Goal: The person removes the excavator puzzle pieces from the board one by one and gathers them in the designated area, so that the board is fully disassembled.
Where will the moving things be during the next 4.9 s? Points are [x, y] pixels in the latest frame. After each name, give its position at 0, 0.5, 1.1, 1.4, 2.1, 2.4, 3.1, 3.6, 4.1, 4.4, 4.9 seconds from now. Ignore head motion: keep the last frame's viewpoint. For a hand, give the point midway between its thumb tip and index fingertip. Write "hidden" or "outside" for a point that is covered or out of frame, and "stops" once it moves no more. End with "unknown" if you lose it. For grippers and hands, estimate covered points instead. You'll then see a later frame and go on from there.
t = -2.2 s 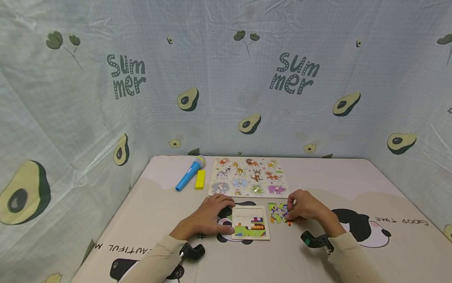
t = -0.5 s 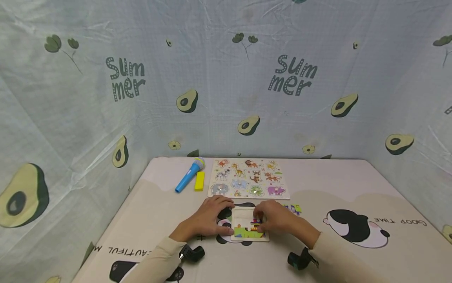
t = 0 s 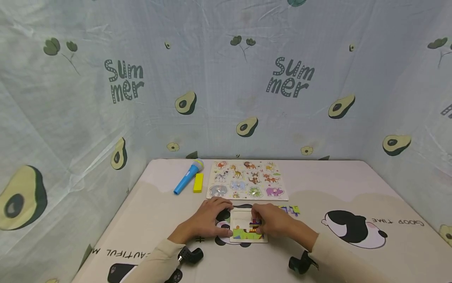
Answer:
purple and red jigsaw piece: [254, 223] [255, 221] [273, 212] [290, 212] [296, 216] stops
right hand: [251, 226] [252, 220] [272, 211] [286, 211] [293, 215] [295, 216] [296, 218] [294, 216] [276, 214] [261, 216] [238, 227]

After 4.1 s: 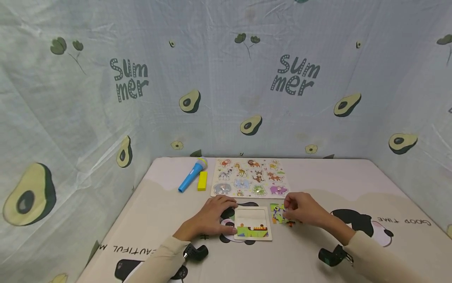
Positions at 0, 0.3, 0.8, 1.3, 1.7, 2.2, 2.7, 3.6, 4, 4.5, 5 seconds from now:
green and blue corner jigsaw piece: [242, 231] [242, 231] [242, 231] [242, 230] [242, 230] [242, 230] [244, 229] [275, 227] [279, 231] stops
right hand: [281, 212] [265, 215] [242, 225] [238, 232] [238, 231] [237, 231] [238, 225] [269, 223] [275, 226] stops

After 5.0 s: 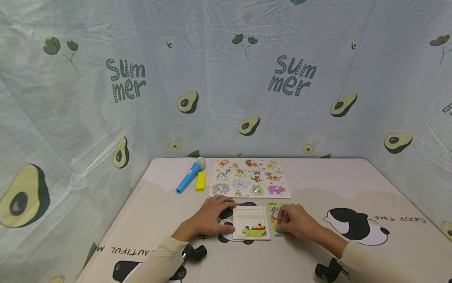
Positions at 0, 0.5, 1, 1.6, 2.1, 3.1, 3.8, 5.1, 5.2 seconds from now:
green edge jigsaw piece: [250, 232] [250, 232] [249, 232] [249, 232] [249, 231] [281, 225] [290, 230] [289, 232] [287, 233]
right hand: [274, 225] [255, 221] [246, 234] [247, 234] [247, 231] [278, 220] [287, 226] [285, 224] [281, 223]

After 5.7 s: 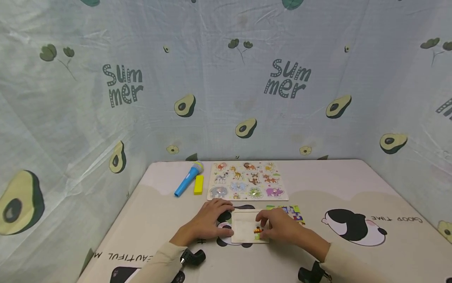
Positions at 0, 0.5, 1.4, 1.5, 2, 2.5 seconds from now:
green and orange corner jigsaw piece: [258, 233] [258, 233] [269, 224] [272, 222] [290, 219] [299, 227]
right hand: [255, 230] [254, 234] [265, 219] [268, 218] [285, 214] [295, 220]

